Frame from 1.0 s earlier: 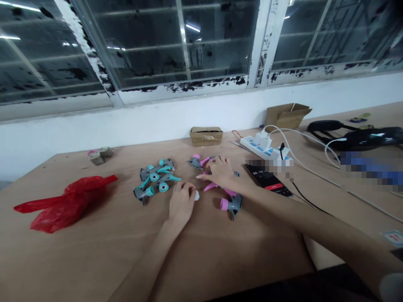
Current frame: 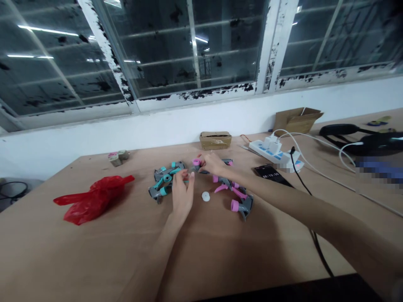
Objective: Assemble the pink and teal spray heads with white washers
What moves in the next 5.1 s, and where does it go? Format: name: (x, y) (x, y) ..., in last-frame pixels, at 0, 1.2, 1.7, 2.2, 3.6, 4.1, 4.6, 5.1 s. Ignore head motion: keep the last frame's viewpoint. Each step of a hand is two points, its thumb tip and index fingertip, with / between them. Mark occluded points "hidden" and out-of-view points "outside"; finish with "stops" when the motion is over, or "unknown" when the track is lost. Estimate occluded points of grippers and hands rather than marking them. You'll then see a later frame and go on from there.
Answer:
pink and grey spray head: hidden (207, 180) (216, 186) (216, 185) (242, 190) (243, 194) (243, 192) (245, 191)
pink and grey spray head: (242, 206) (242, 206) (249, 208) (260, 205) stops
white round washer: hidden (206, 179) (215, 188) (214, 188) hidden hidden hidden hidden
left hand: (193, 176)/(189, 171) (212, 182)/(206, 175) (219, 190)/(215, 184) (220, 191)/(216, 184) (235, 204)/(239, 197) (233, 210)/(242, 203) (232, 209)/(241, 201) (228, 202)/(230, 197)

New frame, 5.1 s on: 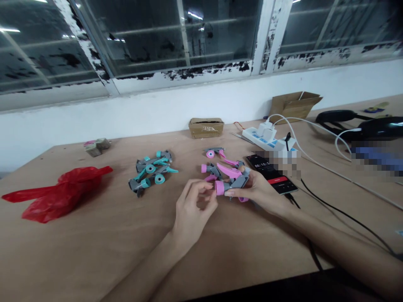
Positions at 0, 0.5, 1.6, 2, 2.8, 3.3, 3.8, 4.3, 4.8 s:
pink and grey spray head: (232, 183) (238, 186) (216, 197) (220, 202) stops
pink and grey spray head: (215, 154) (215, 154) (215, 154) (215, 154) (219, 171) (223, 188) (219, 187) (218, 184) (224, 191)
white round washer: hidden (204, 179) (193, 185) stops
white round washer: (210, 154) (210, 154) (210, 154) (210, 154) hidden hidden hidden hidden (222, 193)
left hand: (212, 195)/(214, 190) (199, 186)/(202, 187) (189, 182)/(187, 186) (194, 184)/(194, 182) (188, 179)/(188, 176) (216, 192)/(212, 174) (217, 195)/(214, 182) (221, 200)/(218, 187) (217, 198)/(221, 187)
right hand: (226, 194)/(229, 180) (230, 196)/(242, 188) (219, 211)/(217, 201) (220, 176)/(218, 174) unknown

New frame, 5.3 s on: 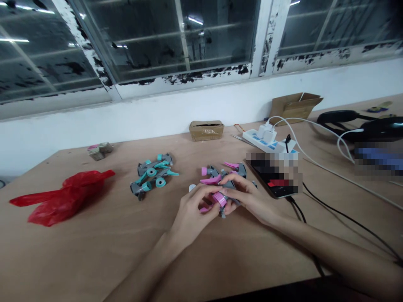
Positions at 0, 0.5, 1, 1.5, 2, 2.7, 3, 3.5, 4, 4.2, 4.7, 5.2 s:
pink and grey spray head: (225, 194) (224, 191) (223, 186) (229, 177) (231, 175) (229, 177) (227, 179) (225, 182) (223, 184) (222, 185) stops
white round washer: hidden hidden hidden (192, 177) (193, 184) (193, 188) (193, 190) (193, 192) (193, 192) (192, 190) stops
left hand: (216, 205)/(222, 192) (214, 205)/(219, 192) (209, 198)/(208, 195) (191, 182)/(192, 187) (191, 187)/(192, 193) (202, 196)/(201, 188) (199, 194)/(199, 191) (197, 190)/(195, 183) (197, 194)/(198, 191) (196, 191)/(197, 194) (196, 193)/(196, 186) (196, 193)/(194, 188)
right hand: (222, 191)/(222, 186) (222, 191)/(221, 183) (223, 192)/(222, 182) (228, 185)/(230, 177) (228, 181)/(229, 175) (225, 184)/(225, 177) (224, 187)/(224, 182) (223, 190)/(222, 185) (222, 192)/(221, 190) (221, 192)/(221, 190) (221, 195)/(219, 194) (221, 194)/(219, 193)

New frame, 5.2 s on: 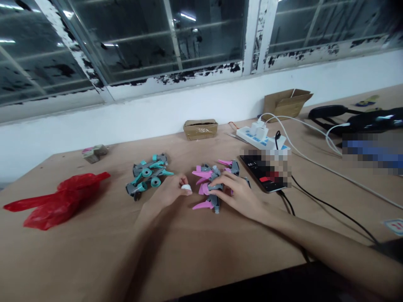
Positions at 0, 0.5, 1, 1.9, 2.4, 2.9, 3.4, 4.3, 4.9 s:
pink and grey spray head: (211, 184) (211, 183) (211, 183) (212, 185) (211, 185) (210, 185) (211, 179) (181, 194) (186, 187)
white round washer: (186, 189) (187, 184) (189, 180) (187, 181) (186, 182) (186, 180) (183, 175) (176, 173) (198, 187)
white round washer: (186, 188) (187, 183) (189, 179) (187, 180) (186, 181) (186, 179) (183, 174) (176, 172) (198, 187)
white round washer: (186, 187) (188, 182) (190, 178) (187, 179) (186, 180) (186, 178) (184, 173) (177, 170) (199, 186)
left hand: (190, 191)/(189, 187) (191, 184)/(193, 182) (192, 180)/(192, 181) (189, 181)/(193, 178) (188, 182)/(192, 180) (191, 181)/(193, 177) (188, 176)/(188, 170) (182, 172)/(181, 169) (204, 188)/(204, 180)
right hand: (213, 191)/(211, 191) (214, 190)/(212, 188) (213, 191)/(211, 189) (213, 190)/(211, 189) (213, 191)/(210, 189) (213, 190)/(211, 189) (212, 188)/(211, 177) (179, 188)/(185, 169) (197, 193)/(192, 183)

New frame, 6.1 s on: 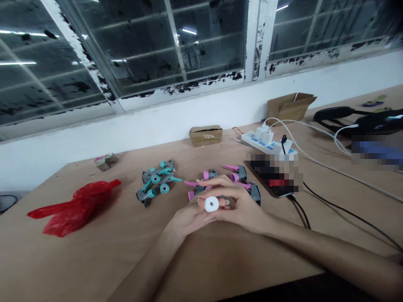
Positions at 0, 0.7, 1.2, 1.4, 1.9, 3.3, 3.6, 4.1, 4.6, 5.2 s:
pink and grey spray head: (196, 192) (196, 192) (196, 192) (196, 192) (196, 192) (193, 196) (199, 193) (234, 198) (236, 188) (233, 196)
white round washer: (212, 204) (215, 193) (185, 196) (177, 197) (184, 206) stops
white round washer: (212, 204) (215, 193) (185, 196) (177, 196) (182, 207) hidden hidden hidden hidden hidden
white round washer: (212, 204) (215, 193) (185, 195) (177, 195) (182, 206) (163, 210) (182, 194) (228, 199) (228, 190) (225, 198)
left hand: (210, 203)/(217, 203) (210, 191)/(214, 187) (196, 186)/(192, 183) (182, 197)/(180, 194) (186, 210)/(189, 204) (167, 215)/(165, 207) (186, 200)/(184, 190) (224, 199)/(227, 194) (226, 207)/(228, 198) (223, 202)/(222, 198)
right hand: (208, 218)/(200, 199) (209, 204)/(203, 188) (208, 205)/(207, 175) (209, 200)/(209, 185) (211, 192)/(211, 190) (190, 204)/(188, 191) (200, 201)/(197, 188) (227, 204)/(222, 193) (229, 197)/(224, 186) (229, 200)/(225, 191)

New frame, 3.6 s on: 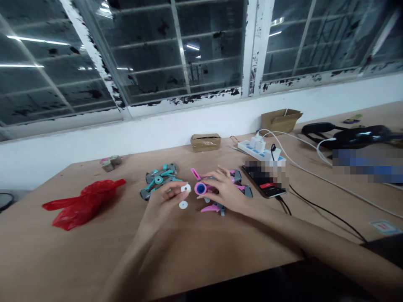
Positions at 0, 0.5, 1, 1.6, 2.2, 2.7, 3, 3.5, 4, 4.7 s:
pink and grey spray head: (201, 186) (227, 190) (229, 184) (227, 191) (226, 193) (226, 193) (226, 190) (227, 191) (226, 193) (228, 186)
white round washer: (186, 189) (225, 194) (225, 188) (222, 195) (223, 197) hidden hidden hidden hidden (225, 189)
left hand: (189, 194)/(187, 186) (221, 193)/(224, 190) (223, 202)/(225, 193) (220, 198)/(219, 195) (220, 200)/(221, 195) (222, 199)/(221, 198) (220, 198)/(219, 199) (218, 199)/(220, 198) (219, 198)/(219, 201) (188, 187)/(190, 186)
right hand: (200, 197)/(198, 186) (224, 200)/(219, 191) (226, 194)/(222, 185) (226, 197)/(222, 190) (226, 199)/(222, 192) (225, 200)/(221, 193) (226, 196)/(221, 189) (226, 195)/(226, 193) (225, 198)/(224, 195) (228, 193)/(224, 186)

